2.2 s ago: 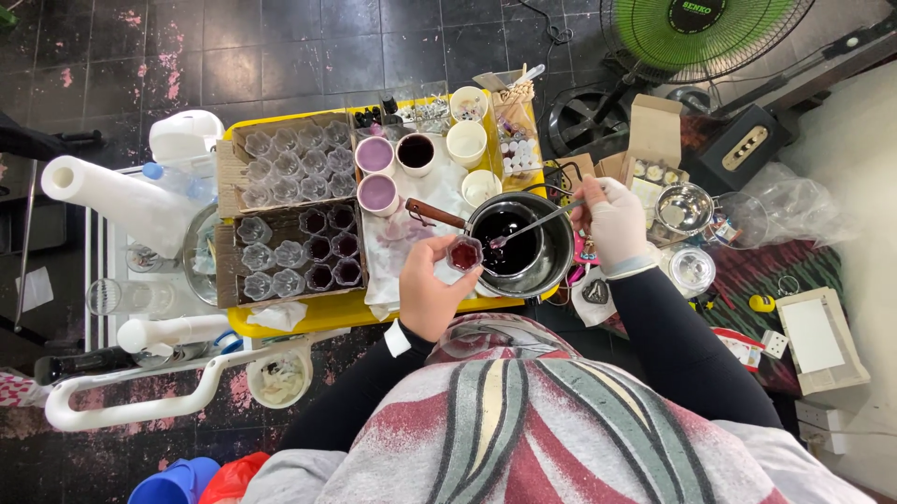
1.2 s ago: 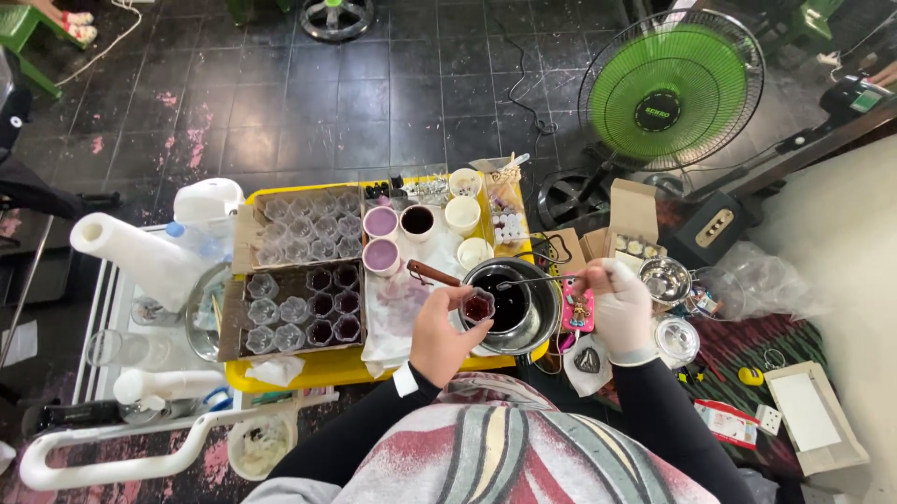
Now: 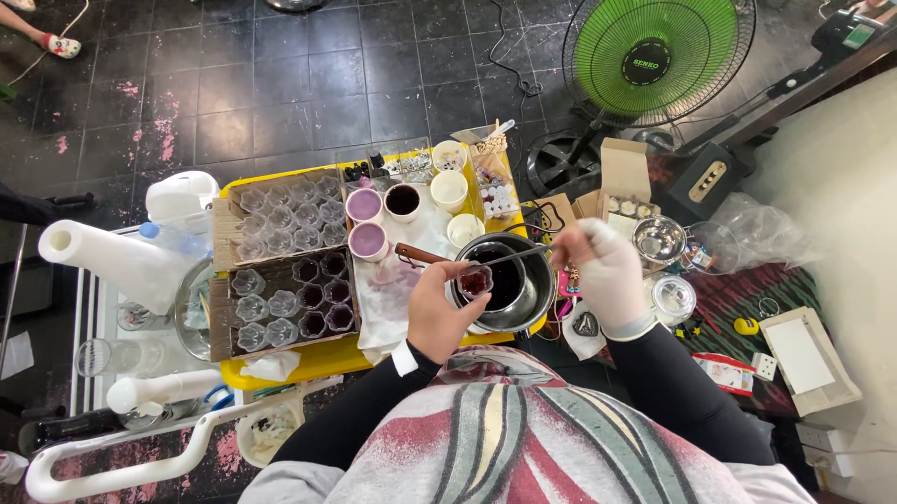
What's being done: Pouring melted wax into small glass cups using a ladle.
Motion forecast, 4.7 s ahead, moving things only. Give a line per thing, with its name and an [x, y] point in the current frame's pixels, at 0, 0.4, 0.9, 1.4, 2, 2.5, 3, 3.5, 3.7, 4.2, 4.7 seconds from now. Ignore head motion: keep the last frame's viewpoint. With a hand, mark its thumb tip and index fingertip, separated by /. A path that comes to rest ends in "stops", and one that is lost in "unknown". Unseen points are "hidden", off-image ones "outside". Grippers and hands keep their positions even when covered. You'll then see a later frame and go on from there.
small faceted glass cup: [474, 280] [468, 281] [457, 284] [474, 283] [456, 293] [445, 295] [473, 289] [457, 295] [453, 298] [456, 295] [459, 292]
long-handled metal spoon: [516, 255] [539, 241] [523, 263] [523, 254] [514, 253] [523, 258] [516, 269] [519, 250] [515, 260] [527, 253] [509, 264]
left hand: [484, 298]/[463, 265] [477, 298]/[452, 268] [469, 299]/[443, 271] [482, 302]/[462, 269] [468, 309]/[445, 279] [457, 311]/[434, 282] [482, 308]/[463, 276] [466, 311]/[443, 281] [464, 313]/[439, 283] [466, 312]/[444, 281] [468, 311]/[448, 278]
right hand: [568, 234]/[558, 247] [597, 217]/[585, 227] [566, 220]/[557, 236] [575, 228]/[564, 240] [551, 228]/[544, 239] [574, 213]/[563, 234] [567, 251]/[556, 257] [561, 225]/[553, 234] [546, 228]/[539, 243] [588, 212]/[576, 227] [572, 241]/[563, 250]

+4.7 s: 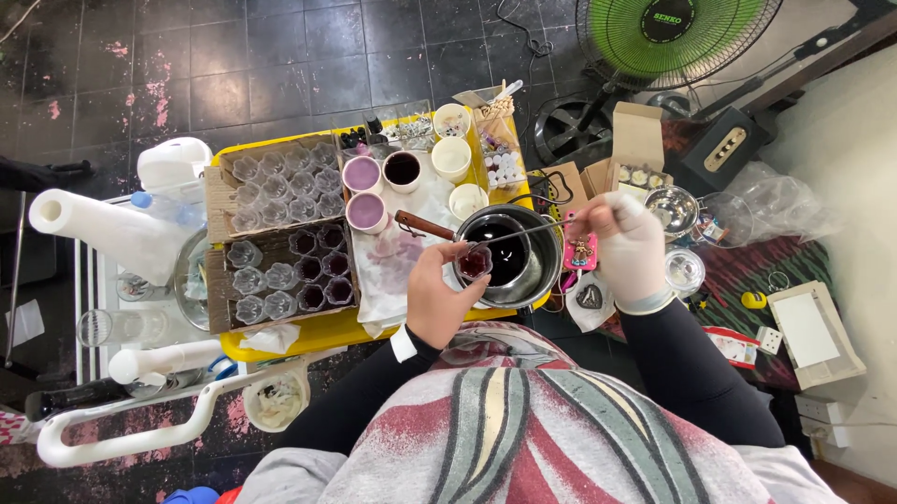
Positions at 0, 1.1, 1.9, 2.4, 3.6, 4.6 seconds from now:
long-handled metal spoon: [526, 231] [540, 219] [526, 223] [536, 222] [527, 235] [548, 217]
right hand: [594, 207]/[584, 217] [611, 171]/[597, 190] [565, 192]/[559, 204] [595, 174]/[582, 194] [556, 200]/[549, 217] [624, 192]/[608, 204]

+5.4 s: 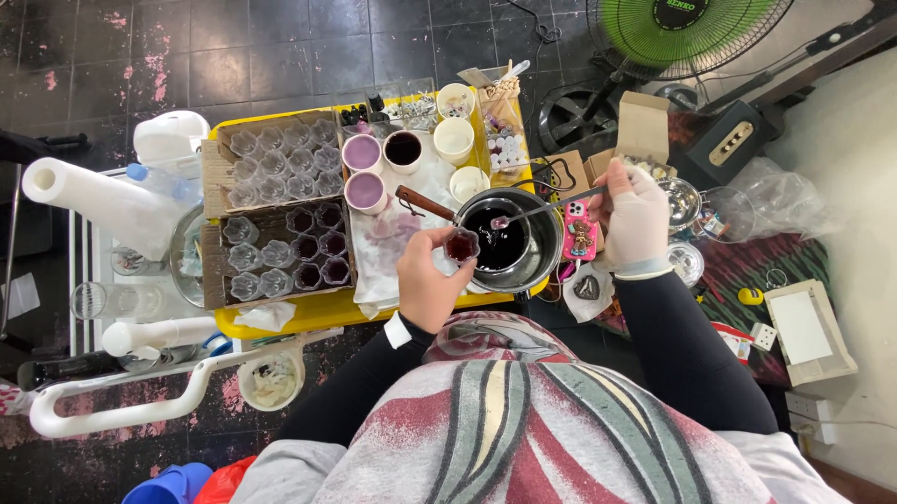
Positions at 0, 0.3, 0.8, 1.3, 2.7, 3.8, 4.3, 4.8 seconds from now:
small faceted glass cup: [461, 245] [479, 243] [470, 247] [465, 248] [460, 245] [470, 247] [474, 245] [483, 245]
long-handled metal spoon: [547, 207] [529, 223] [531, 205] [537, 221] [535, 215] [535, 210] [552, 205] [534, 219]
left hand: [471, 261]/[450, 232] [488, 261]/[467, 228] [479, 263]/[457, 233] [476, 262]/[451, 234] [472, 260]/[444, 233] [481, 261]/[455, 232] [485, 264]/[461, 232] [494, 261]/[469, 230]
right hand: [619, 164]/[603, 182] [590, 195]/[575, 208] [579, 180]/[570, 191] [594, 168]/[583, 192] [590, 164]/[578, 187] [575, 175]/[567, 189] [620, 152]/[605, 176] [615, 198]/[600, 203]

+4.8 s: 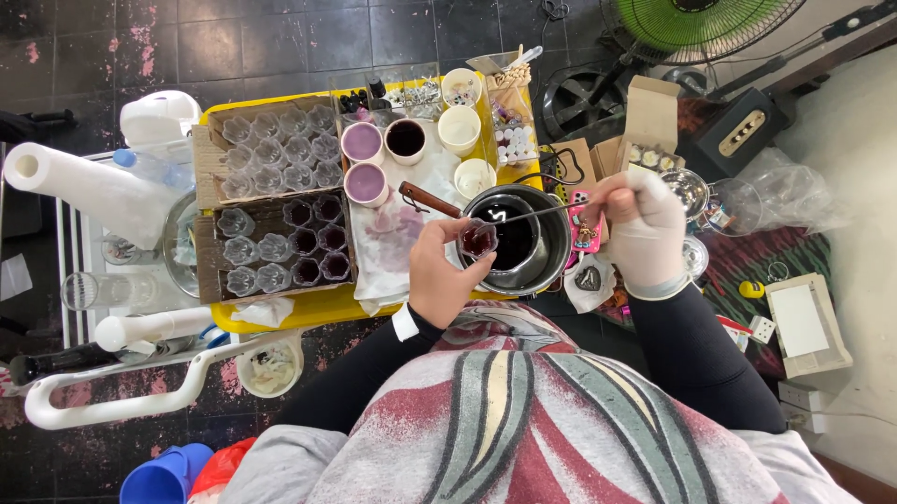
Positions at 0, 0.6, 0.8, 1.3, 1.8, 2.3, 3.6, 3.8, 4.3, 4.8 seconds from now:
long-handled metal spoon: [531, 214] [527, 211] [534, 210] [532, 215] [544, 191] [543, 208] [537, 219] [547, 210] [542, 221] [538, 196]
right hand: [616, 194]/[600, 198] [560, 170]/[555, 188] [591, 158]/[578, 180] [603, 184]/[585, 193] [614, 159]/[602, 173] [603, 157]/[589, 179] [573, 172]/[565, 194] [608, 158]/[594, 182] [606, 194]/[593, 202] [598, 165]/[585, 179]

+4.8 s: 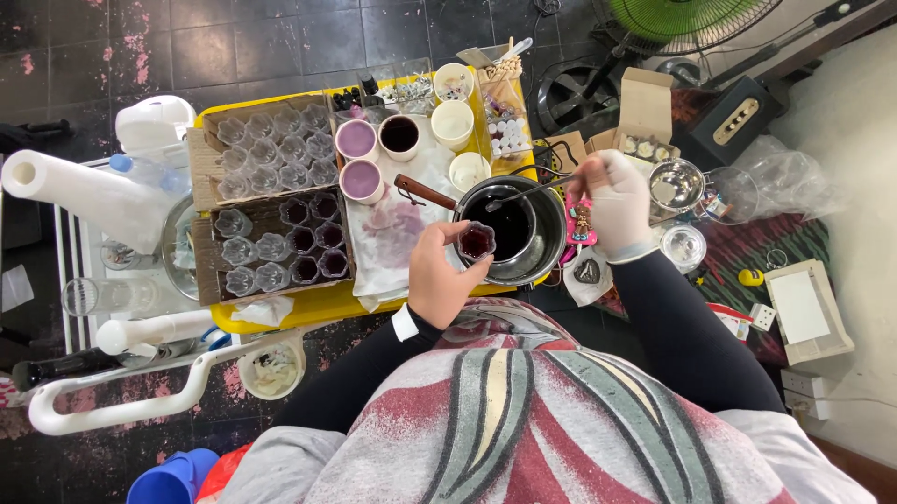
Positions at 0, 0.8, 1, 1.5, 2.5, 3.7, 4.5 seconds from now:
long-handled metal spoon: [531, 190] [544, 201] [538, 214] [525, 196] [530, 215] [560, 185] [529, 196]
right hand: [590, 158]/[578, 172] [623, 154]/[606, 174] [604, 186]/[591, 197] [574, 163]/[567, 178] [593, 193]/[583, 201] [651, 140]/[628, 161] [575, 162]/[567, 177]

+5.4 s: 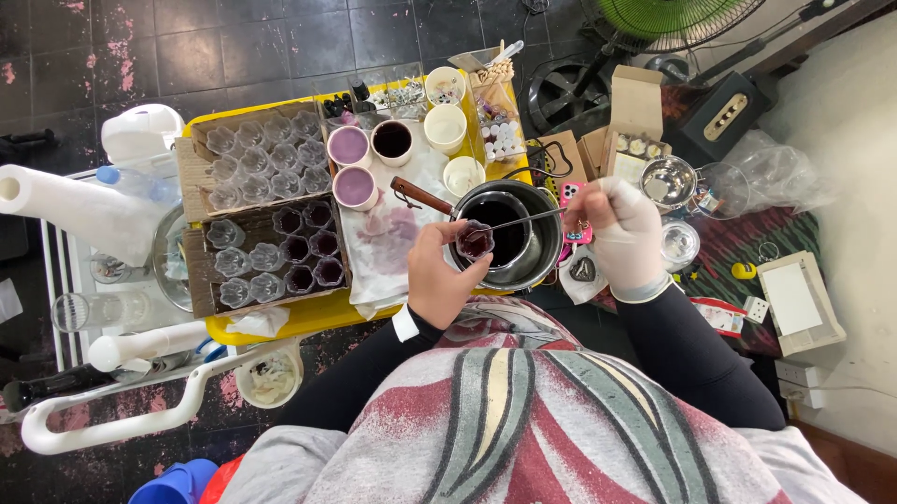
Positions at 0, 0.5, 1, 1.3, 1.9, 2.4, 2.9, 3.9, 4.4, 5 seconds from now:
small faceted glass cup: [475, 241] [468, 244] [467, 244] [477, 243] [476, 248] [469, 248] [475, 244] [466, 250] [453, 260] [395, 269]
long-handled metal spoon: [524, 220] [527, 200] [541, 201] [546, 199] [534, 190] [529, 210] [551, 194] [512, 255] [484, 258] [422, 251]
left hand: [484, 256]/[461, 226] [480, 260]/[453, 230] [479, 258]/[453, 230] [488, 260]/[463, 229] [489, 265]/[463, 231] [481, 264]/[456, 232] [487, 260]/[462, 228] [478, 266]/[456, 234] [464, 276]/[443, 242] [408, 283]/[383, 252]
right hand: [592, 197]/[579, 206] [574, 166]/[567, 177] [607, 144]/[591, 169] [630, 144]/[611, 166] [592, 155]/[583, 166] [572, 156]/[564, 178] [640, 141]/[620, 164] [539, 273]/[554, 259] [506, 283]/[514, 268] [463, 250]/[473, 250]

